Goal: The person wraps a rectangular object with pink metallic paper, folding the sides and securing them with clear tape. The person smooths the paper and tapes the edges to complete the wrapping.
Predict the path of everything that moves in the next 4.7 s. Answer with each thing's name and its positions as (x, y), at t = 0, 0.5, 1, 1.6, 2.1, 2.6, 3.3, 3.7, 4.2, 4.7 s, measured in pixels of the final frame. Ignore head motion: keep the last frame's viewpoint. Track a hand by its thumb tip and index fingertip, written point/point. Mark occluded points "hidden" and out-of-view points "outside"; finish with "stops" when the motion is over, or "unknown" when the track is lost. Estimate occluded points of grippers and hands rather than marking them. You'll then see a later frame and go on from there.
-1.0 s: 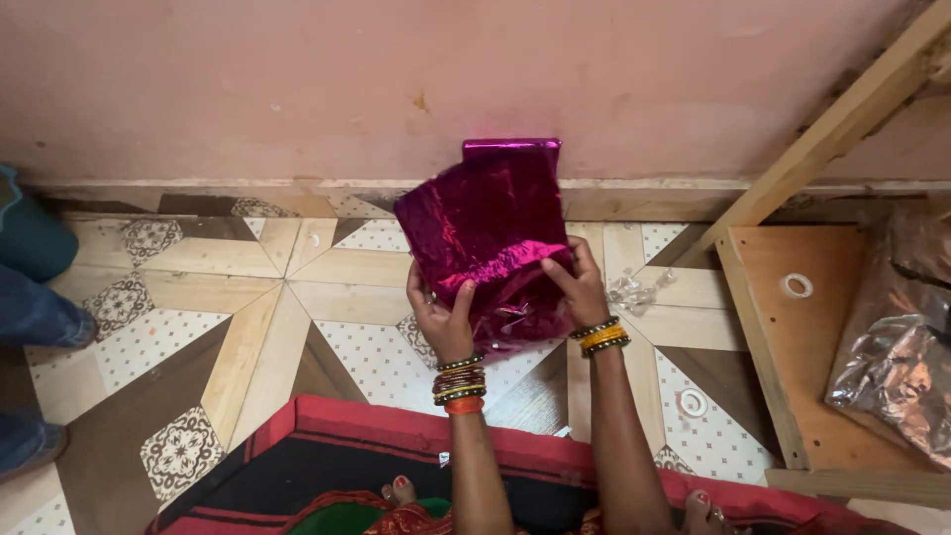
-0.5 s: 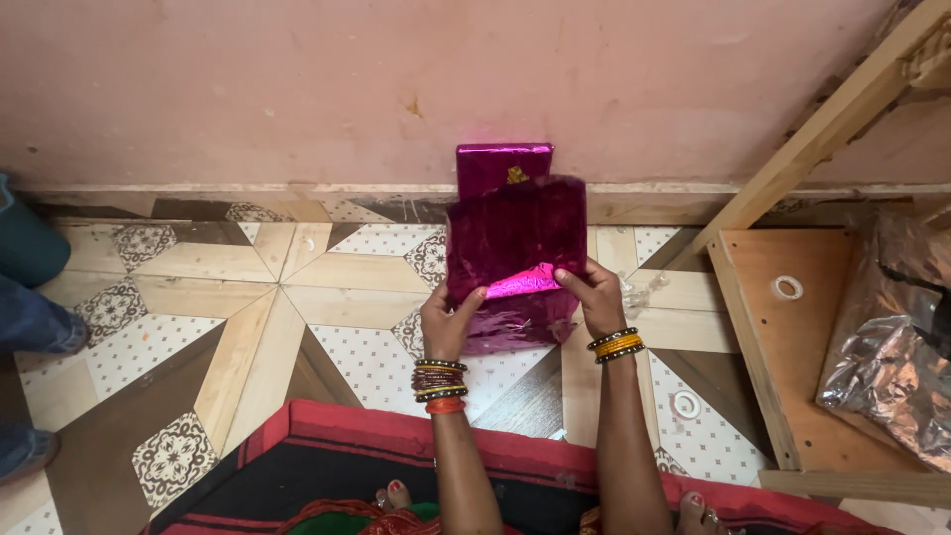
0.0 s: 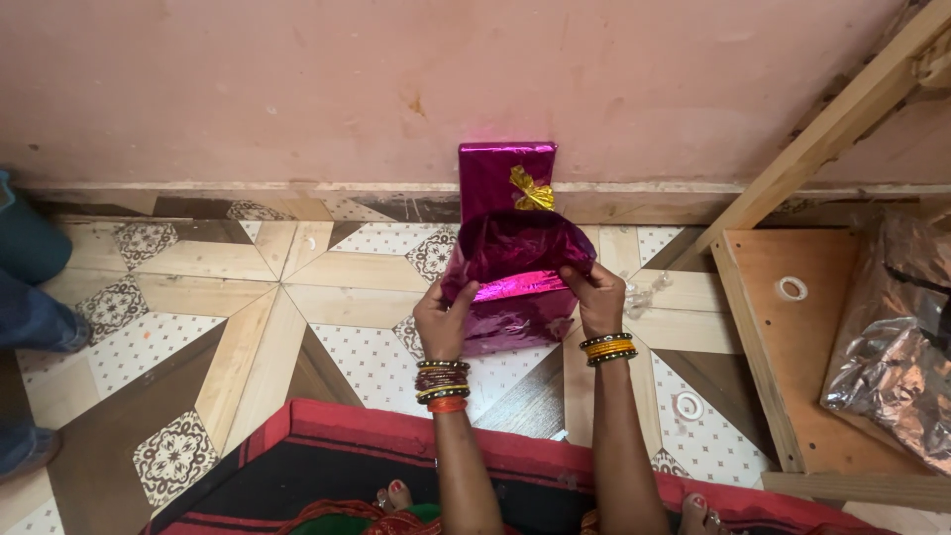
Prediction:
partly wrapped pink foil package: (517, 290) (512, 295) (514, 294) (523, 316) (525, 313) (520, 310) (515, 303) stops
left hand: (478, 285)/(471, 277) (476, 291)/(469, 275) (475, 293)/(468, 275) (464, 301)/(464, 290) (446, 305)/(463, 295) (452, 311)/(463, 301) (477, 298)/(452, 301) (483, 304)/(454, 277) (482, 310)/(459, 283) (481, 313)/(456, 281)
right hand: (563, 270)/(565, 254) (567, 271)/(565, 264) (564, 281)/(561, 270) (568, 285)/(560, 270) (572, 281)/(566, 271) (576, 283)/(565, 278) (575, 278)/(563, 273) (581, 276)/(568, 273) (571, 277)/(582, 256) (570, 285)/(569, 249)

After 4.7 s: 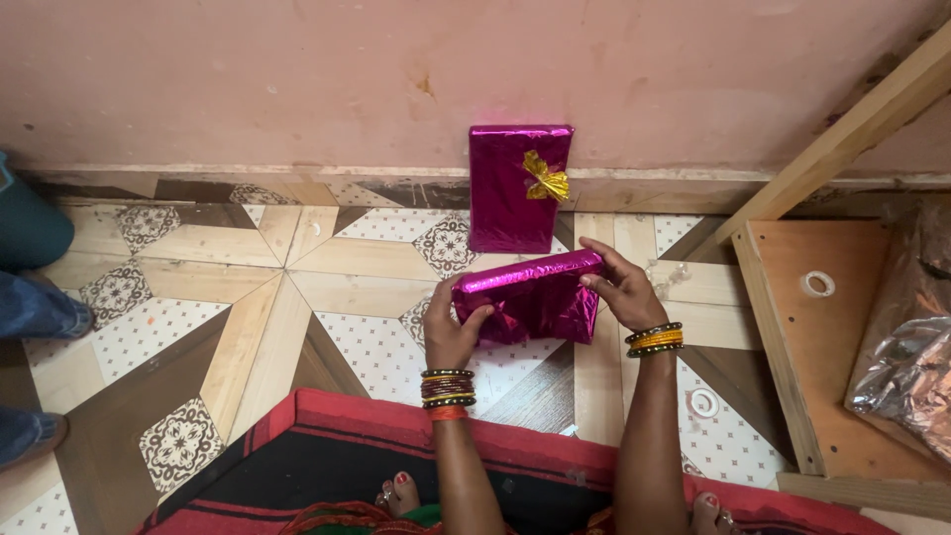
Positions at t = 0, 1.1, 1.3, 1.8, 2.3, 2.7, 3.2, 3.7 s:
left hand: (491, 307)/(465, 274) (473, 304)/(456, 310) (470, 306)/(456, 305) (460, 310)/(458, 285) (455, 306)/(454, 299) (461, 310)/(455, 276) (463, 318)/(460, 276) (498, 309)/(467, 275)

